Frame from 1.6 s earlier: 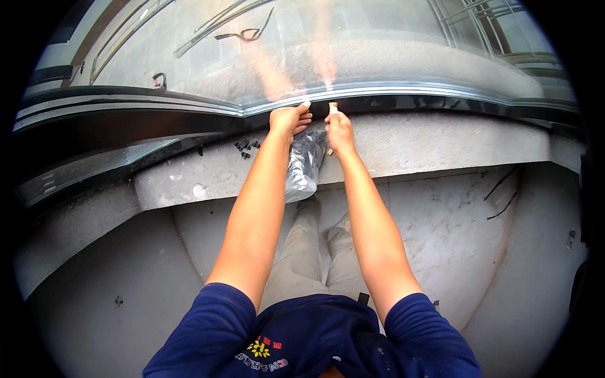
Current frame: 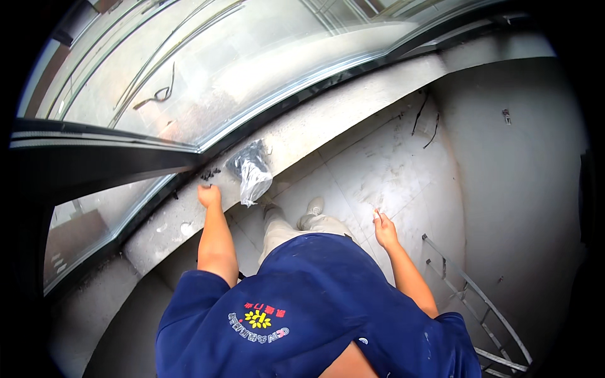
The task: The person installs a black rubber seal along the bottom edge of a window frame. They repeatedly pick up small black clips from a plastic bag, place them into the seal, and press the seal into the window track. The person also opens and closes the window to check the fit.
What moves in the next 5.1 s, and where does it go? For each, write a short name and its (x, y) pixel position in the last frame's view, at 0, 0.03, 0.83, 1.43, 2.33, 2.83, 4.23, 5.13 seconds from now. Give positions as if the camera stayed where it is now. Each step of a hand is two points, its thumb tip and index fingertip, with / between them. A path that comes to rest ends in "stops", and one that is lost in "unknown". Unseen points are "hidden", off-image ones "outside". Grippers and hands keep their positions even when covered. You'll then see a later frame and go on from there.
small wooden-handled putty knife: (378, 215) (379, 215) (372, 149) (386, 93) (357, 80) (361, 75) (352, 71) (348, 74)
small black clip: (207, 185) (207, 186) (373, 149) (382, 93) hidden hidden hidden hidden
left hand: (212, 185)/(208, 187) (212, 185)/(208, 187) (356, 154)/(354, 153) outside unknown
right hand: (376, 214)/(375, 215) (377, 214)/(376, 216) (365, 155)/(360, 155) (377, 94)/(377, 100) (353, 70)/(349, 77) (359, 68)/(353, 76) (355, 66)/(349, 75) (348, 70)/(346, 82)

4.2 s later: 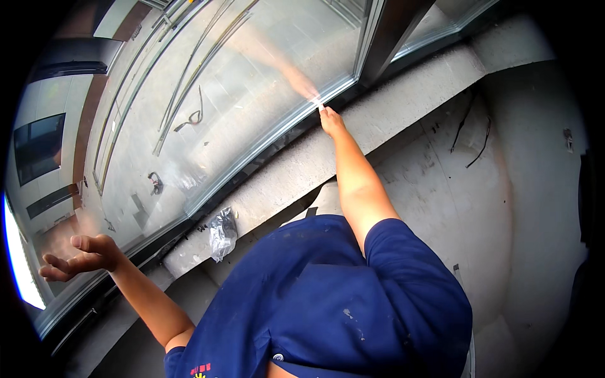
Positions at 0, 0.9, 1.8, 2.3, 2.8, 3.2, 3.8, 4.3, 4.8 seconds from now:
small wooden-handled putty knife: (322, 110) (318, 113) (321, 112) (325, 106) (360, 145) (369, 118) (362, 182) (370, 190) (385, 219)
left hand: (73, 236)/(45, 248) (74, 242)/(47, 253) (77, 241)/(47, 253) (78, 237)/(54, 246) (173, 200)/(135, 194) (151, 252)/(130, 280) (173, 248)/(161, 247) (208, 241)/(207, 240) (209, 220)/(206, 218)
right hand: (321, 104)/(323, 113) (316, 110)/(318, 124) (318, 109)/(320, 122) (325, 105)/(327, 114) (356, 144)/(365, 147) (363, 117)/(374, 128) (356, 180)/(364, 190) (364, 192)/(373, 200) (380, 222)/(391, 230)

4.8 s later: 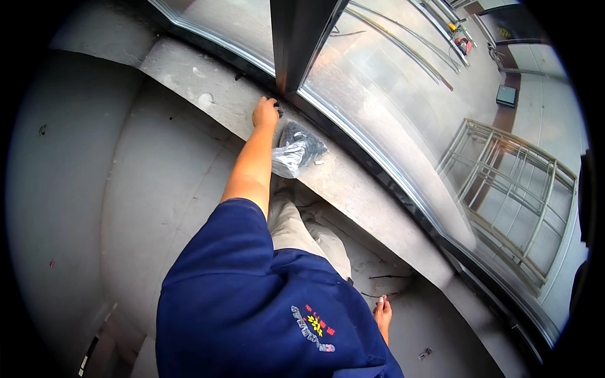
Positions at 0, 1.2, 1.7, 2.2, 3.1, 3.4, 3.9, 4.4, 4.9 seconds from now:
small wooden-handled putty knife: (384, 299) (333, 190) (347, 71) (330, 42) (328, 49) (337, 54) (347, 54) (342, 46) (348, 55)
small black clip: (276, 105) (323, 192) (341, 51) (338, 28) (337, 32) (335, 29) (334, 30) (331, 28) (335, 33)
left hand: (277, 107)/(276, 100) (314, 192)/(314, 186) (295, 65)/outside (335, 47)/outside (335, 50)/outside (334, 42)/outside (340, 42)/outside (339, 45)/outside (341, 46)/outside
right hand: (381, 297)/(376, 305) (326, 192)/(331, 187) (343, 65)/(348, 62) (340, 49)/(345, 52) (337, 65)/(345, 50) (333, 67)/(343, 49) (344, 61)/(356, 72) (345, 53)/(356, 69) (350, 61)/(360, 70)

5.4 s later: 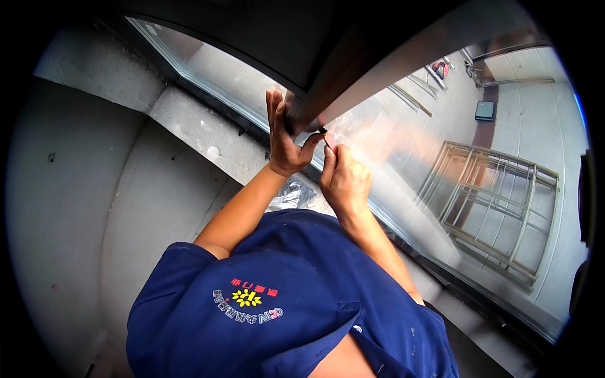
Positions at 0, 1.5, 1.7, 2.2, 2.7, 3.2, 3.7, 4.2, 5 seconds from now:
small wooden-handled putty knife: (331, 142) (322, 139) (334, 158) (365, 205) (375, 228) (375, 248) (370, 249) (341, 311) (330, 314)
bunch of small black clips: (276, 165) (276, 165) (276, 165) (276, 165) (276, 165) (276, 165) (276, 165) (276, 165) (268, 153)
left hand: (323, 137)/(281, 101) (311, 137)/(283, 99) (316, 134)/(286, 96) (310, 127)/(275, 92) (314, 136)/(270, 98) (356, 175)/(348, 161) (280, 152)/(276, 150) (262, 166)/(264, 158) (267, 161)/(267, 156)
right hand: (329, 150)/(335, 155) (322, 147)/(330, 155) (333, 167)/(339, 173) (364, 209)/(365, 213) (374, 233)/(370, 233) (374, 252)/(370, 254) (367, 253)/(367, 248) (338, 312)/(337, 312) (327, 315)/(327, 314)

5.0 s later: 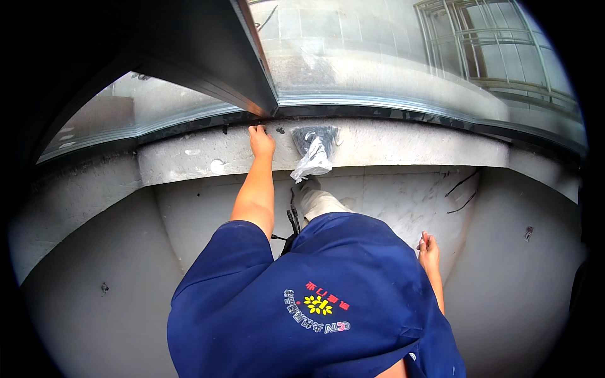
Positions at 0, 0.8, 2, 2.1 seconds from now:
small wooden-handled putty knife: (424, 237) (413, 253) (425, 240) (425, 241)
left hand: (269, 134)/(265, 130) (273, 137)/(270, 131) (227, 130)/(219, 132) (228, 129)/(220, 131)
right hand: (422, 240)/(422, 239) (412, 255)/(412, 255) (424, 244)/(425, 243) (425, 244)/(425, 243)

